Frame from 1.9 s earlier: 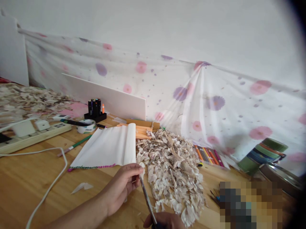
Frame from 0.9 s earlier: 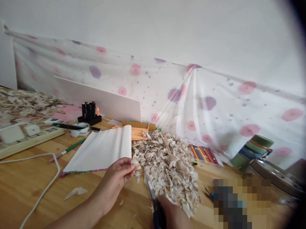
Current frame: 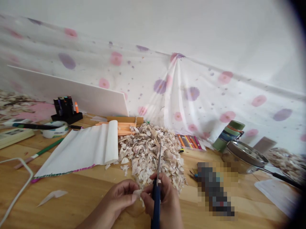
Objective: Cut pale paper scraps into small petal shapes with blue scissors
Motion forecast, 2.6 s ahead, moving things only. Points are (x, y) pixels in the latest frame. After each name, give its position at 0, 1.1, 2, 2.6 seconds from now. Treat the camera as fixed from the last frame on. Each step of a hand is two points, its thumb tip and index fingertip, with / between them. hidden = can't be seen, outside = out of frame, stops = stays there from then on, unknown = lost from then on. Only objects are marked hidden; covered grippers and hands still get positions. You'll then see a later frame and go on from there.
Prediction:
pale paper scrap: (139, 195) (128, 170) (139, 194) (138, 190)
left hand: (139, 193)/(137, 194) (127, 168)/(125, 166) (140, 195)/(138, 189) (138, 189)/(136, 185)
right hand: (141, 191)/(150, 179) (138, 204)/(144, 189) (141, 192)/(150, 180) (141, 190)/(150, 179)

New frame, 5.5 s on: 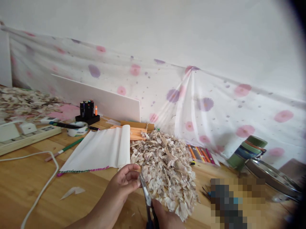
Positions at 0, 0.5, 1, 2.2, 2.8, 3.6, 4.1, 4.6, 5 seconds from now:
blue-handled scissors: hidden hidden (166, 199) (174, 198) (171, 203) (170, 204) (167, 202) (166, 205) (165, 207)
pale paper scrap: (140, 177) (140, 178) (145, 184) (151, 202) (150, 211) (152, 203) (145, 187) (141, 179) (150, 200)
left hand: (142, 179)/(140, 168) (143, 177)/(140, 167) (146, 186)/(144, 173) (149, 195)/(149, 180) (153, 204)/(152, 188) (154, 203)/(150, 205) (148, 184)/(145, 187) (144, 179)/(141, 177) (153, 201)/(148, 199)

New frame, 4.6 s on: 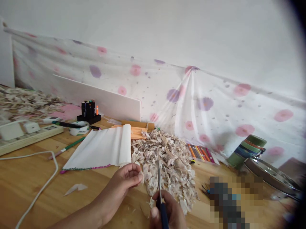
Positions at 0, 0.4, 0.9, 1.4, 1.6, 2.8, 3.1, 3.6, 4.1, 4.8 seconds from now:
blue-handled scissors: (165, 200) (165, 202) (164, 203) (165, 202) (164, 203) (156, 201) (156, 204) (159, 212) stops
pale paper scrap: (142, 176) (150, 197) (151, 196) (149, 197) (152, 201) (141, 180) (142, 182) (144, 187) stops
left hand: (145, 176)/(141, 174) (153, 197)/(149, 195) (153, 198)/(151, 190) (150, 191)/(148, 183) (154, 199)/(151, 188) (144, 177)/(140, 170) (145, 180)/(142, 172) (147, 183)/(145, 177) (147, 184)/(143, 176) (147, 185)/(145, 180)

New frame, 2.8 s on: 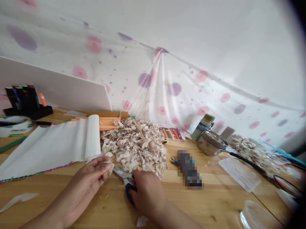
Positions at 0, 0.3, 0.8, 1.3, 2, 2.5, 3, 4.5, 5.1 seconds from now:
blue-handled scissors: (128, 181) (127, 184) (130, 190) (130, 190) (130, 190) (130, 190) (130, 190) (127, 189) (138, 178)
pale paper scrap: (110, 168) (112, 170) (113, 174) (113, 174) (114, 174) (115, 174) (114, 175) (115, 171) (105, 159)
left hand: (113, 165)/(109, 159) (114, 167)/(111, 160) (116, 169)/(114, 164) (116, 169)/(113, 164) (117, 171)/(115, 167) (117, 172)/(115, 167) (117, 172)/(115, 167) (117, 169)/(114, 161) (106, 159)/(103, 152)
right hand: (133, 190)/(134, 184) (131, 192)/(133, 186) (199, 174)/(193, 173) (203, 183)/(197, 181) (188, 183)/(202, 169) (189, 181)/(202, 171) (190, 180)/(201, 171) (140, 201)/(133, 185) (136, 191)/(143, 175)

